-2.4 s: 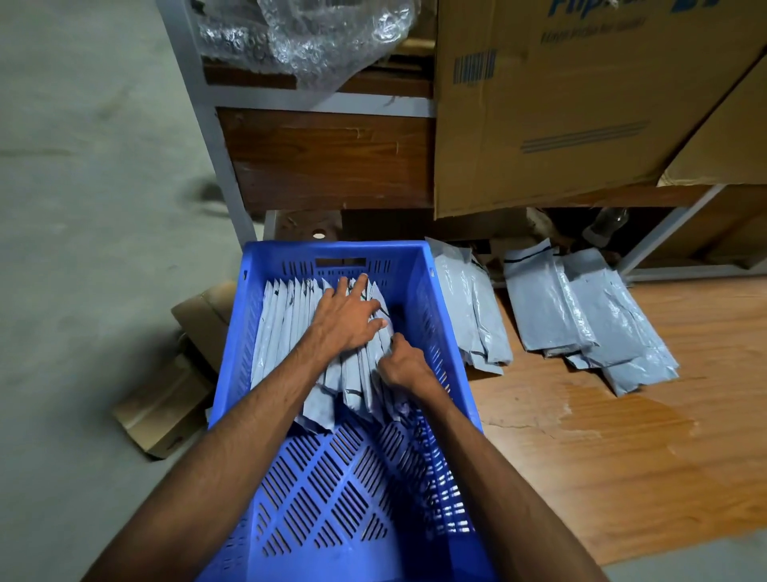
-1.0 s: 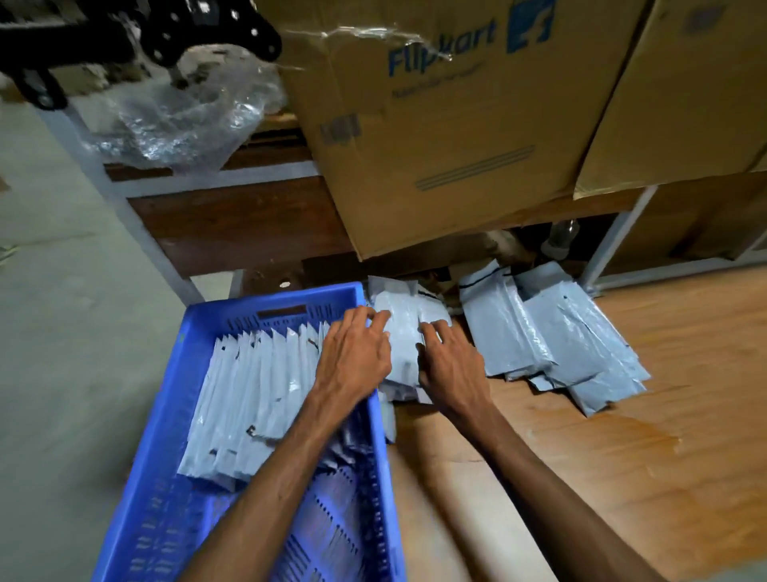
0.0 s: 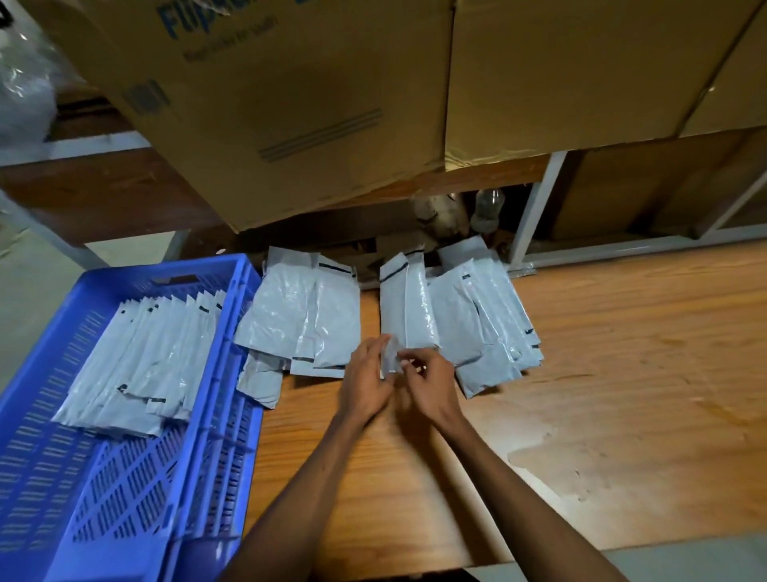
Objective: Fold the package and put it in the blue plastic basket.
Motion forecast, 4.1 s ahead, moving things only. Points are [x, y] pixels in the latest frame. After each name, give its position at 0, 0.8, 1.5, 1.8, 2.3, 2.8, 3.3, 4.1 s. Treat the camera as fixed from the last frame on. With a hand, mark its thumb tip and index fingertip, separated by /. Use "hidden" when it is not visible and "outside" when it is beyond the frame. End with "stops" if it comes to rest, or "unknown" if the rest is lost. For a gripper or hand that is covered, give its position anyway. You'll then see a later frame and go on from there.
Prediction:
flat grey mailer package: [393, 314] [382, 432] [408, 449] [408, 449] [406, 449] [406, 450] [412, 448] [412, 447]
left hand: [393, 372]/[390, 337] [340, 445]/[328, 417] [380, 454]/[374, 423] [391, 455]/[380, 419] [391, 456]/[382, 419] [392, 456]/[382, 420] [413, 455]/[403, 415] [414, 454]/[408, 416]
right hand: [407, 363]/[400, 353] [410, 454]/[400, 435] [422, 460]/[422, 422] [417, 460]/[420, 418] [419, 459]/[417, 419] [417, 459]/[415, 420] [439, 453]/[439, 415] [437, 452]/[437, 413]

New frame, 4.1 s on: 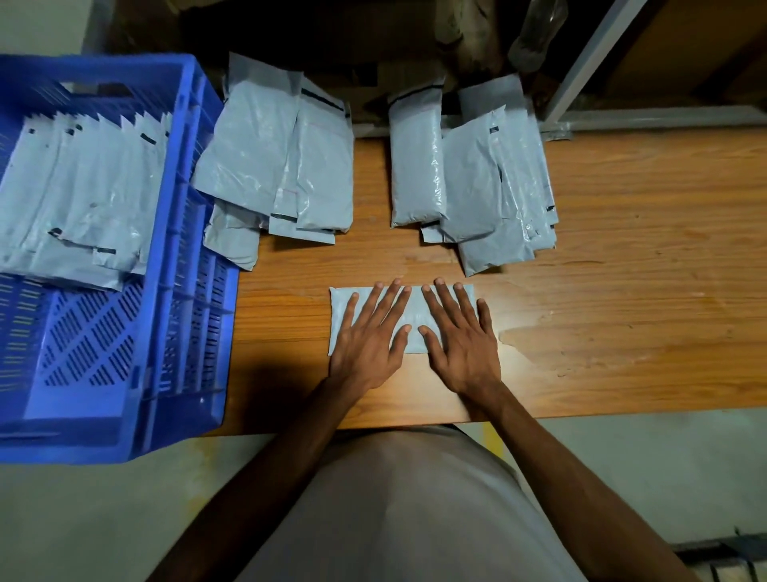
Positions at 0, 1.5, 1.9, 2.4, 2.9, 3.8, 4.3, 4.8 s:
flat grey mailer package: [403, 319] [400, 319] [397, 320] [400, 312] [392, 313] [390, 309] [397, 306] [396, 303]
left hand: [405, 326]/[402, 289] [384, 324]/[376, 286] [374, 320]/[372, 271] [367, 309]/[369, 289] [358, 324]/[360, 298] [377, 305]/[372, 267] [401, 311]/[398, 274] [402, 312]/[399, 272]
right hand: [430, 326]/[434, 289] [404, 324]/[412, 284] [420, 318]/[434, 263] [441, 306]/[434, 288] [433, 328]/[430, 309] [407, 306]/[407, 269] [436, 311]/[439, 275] [433, 310]/[435, 274]

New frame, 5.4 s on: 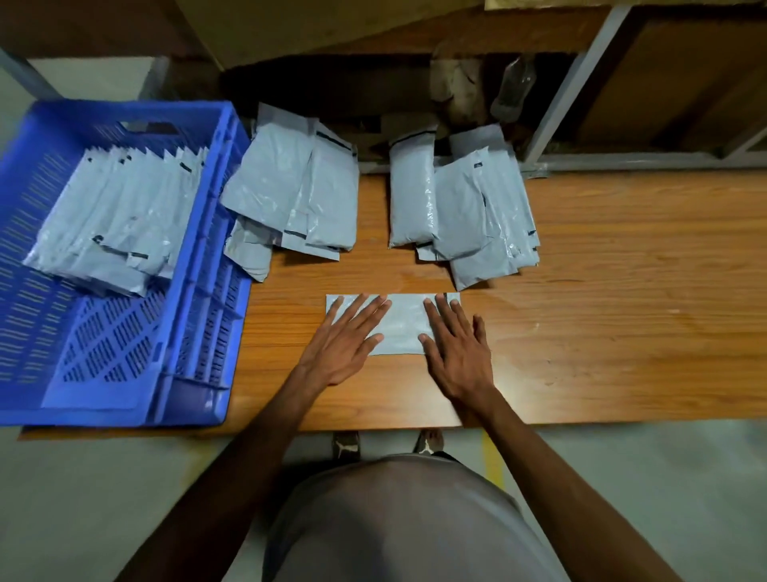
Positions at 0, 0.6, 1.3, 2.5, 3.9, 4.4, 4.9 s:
flat grey mailer package: [393, 323] [387, 328] [384, 327] [390, 313] [127, 189] [172, 208] [163, 192]
left hand: [379, 334]/[385, 300] [400, 335]/[396, 300] [354, 327]/[330, 299] [372, 344]/[369, 315] [111, 129]/[125, 122] [159, 181]/[181, 177] [151, 177]/[165, 143]
right hand: [428, 333]/[433, 299] [431, 336]/[432, 303] [412, 341]/[403, 313] [409, 340]/[396, 322] [121, 165]/[123, 166] [166, 205]/[175, 192] [163, 187]/[169, 179]

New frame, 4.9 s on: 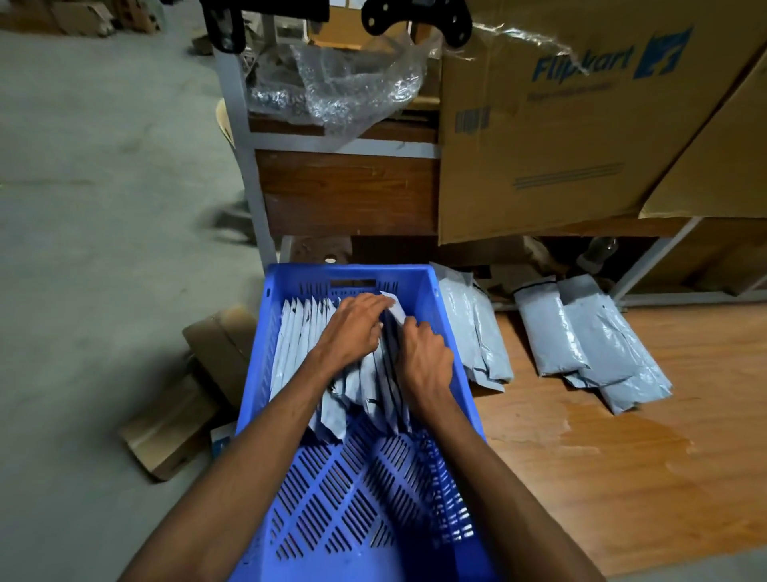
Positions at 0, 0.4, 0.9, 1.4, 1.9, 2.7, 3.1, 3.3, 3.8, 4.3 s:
flat grey mailer package: [399, 342] [402, 346] [400, 352] [396, 358] [395, 358] [414, 355] [425, 353] stops
puffy grey mailer package: [550, 328] [550, 328] [550, 328] [550, 328] [550, 328] [550, 328] [548, 322] [540, 326] [552, 356] [571, 438]
left hand: [374, 327]/[390, 299] [371, 329]/[379, 297] [384, 336]/[384, 307] [390, 334]/[393, 311] [389, 336]/[387, 316] [459, 312]/[457, 290] [536, 341]/[529, 321] [552, 366]/[538, 344] [568, 394]/[550, 373] [604, 446]/[595, 424]
right hand: [415, 339]/[411, 332] [412, 364]/[415, 348] [401, 365]/[414, 353] [397, 355]/[399, 353] [399, 370]/[408, 340] [487, 328]/[484, 311] [558, 353]/[558, 337] [574, 363]/[573, 350] [602, 386]/[598, 369] [657, 459]/[640, 445]

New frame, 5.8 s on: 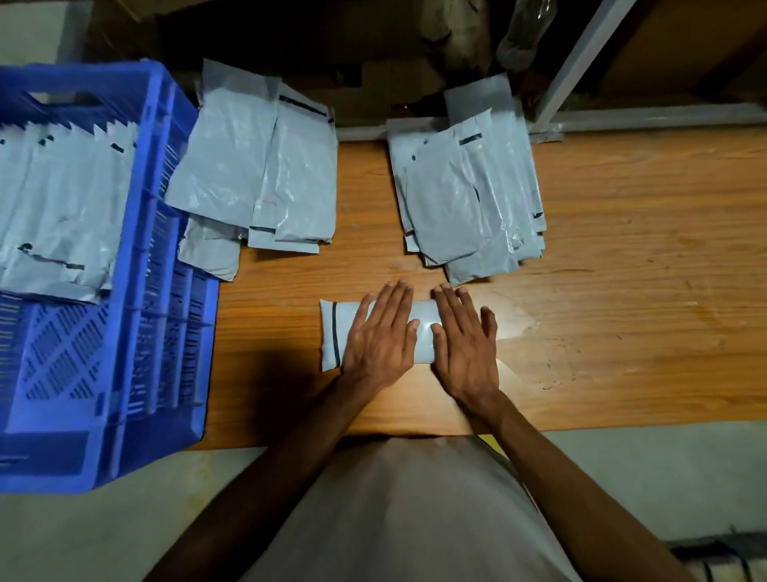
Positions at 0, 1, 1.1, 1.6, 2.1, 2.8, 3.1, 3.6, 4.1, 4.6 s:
puffy grey mailer package: [393, 332] [395, 330] [394, 330] [395, 331] [396, 328] [400, 332] [400, 329] [398, 325] [397, 307] [386, 331]
left hand: [412, 319]/[405, 287] [374, 322]/[371, 292] [374, 321]/[371, 290] [375, 319]/[373, 289] [355, 314]/[355, 287] [353, 316]/[354, 288] [354, 317]/[354, 288] [362, 322]/[369, 288] [355, 330]/[372, 297] [380, 338]/[375, 306]
right hand: [442, 325]/[444, 292] [407, 323]/[405, 292] [407, 321]/[404, 290] [406, 319]/[402, 291] [397, 314]/[396, 289] [385, 315]/[381, 290] [383, 316]/[379, 293] [419, 331]/[419, 294] [435, 338]/[420, 305] [419, 339]/[417, 306]

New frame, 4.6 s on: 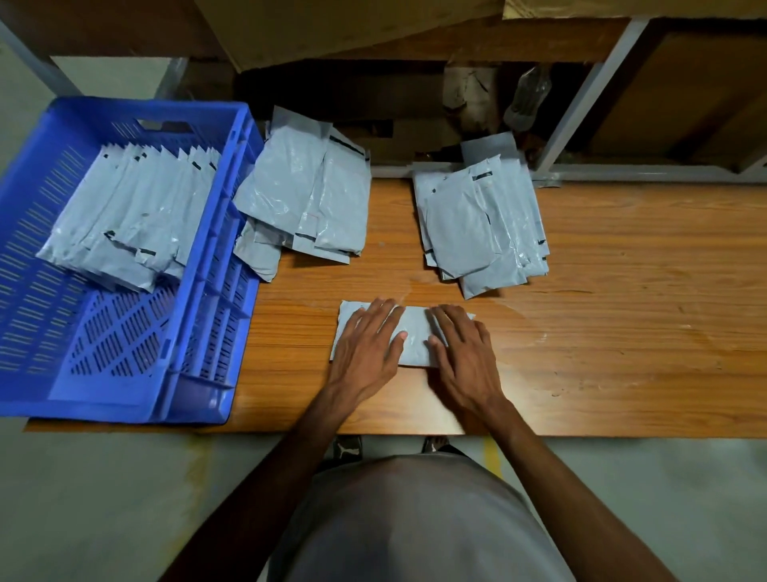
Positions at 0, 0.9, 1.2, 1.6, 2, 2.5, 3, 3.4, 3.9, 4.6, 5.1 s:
puffy grey mailer package: [405, 335] [406, 334] [403, 333] [403, 334] [402, 332] [403, 333] [403, 335] [404, 334] [394, 331] [378, 322] [343, 330]
left hand: [402, 333]/[398, 307] [403, 332]/[400, 304] [404, 331]/[400, 303] [378, 326]/[374, 299] [377, 325]/[376, 298] [378, 324]/[378, 299] [380, 326]/[376, 297] [380, 325]/[377, 295] [381, 349]/[385, 308] [350, 338]/[375, 307] [321, 291]/[352, 283]
right hand: [437, 336]/[436, 308] [433, 333]/[431, 306] [433, 333]/[431, 308] [411, 333]/[412, 303] [411, 330]/[410, 302] [409, 332]/[409, 304] [434, 330]/[435, 304] [434, 328]/[436, 301] [435, 326]/[438, 303] [396, 363]/[416, 325] [325, 333]/[357, 341]

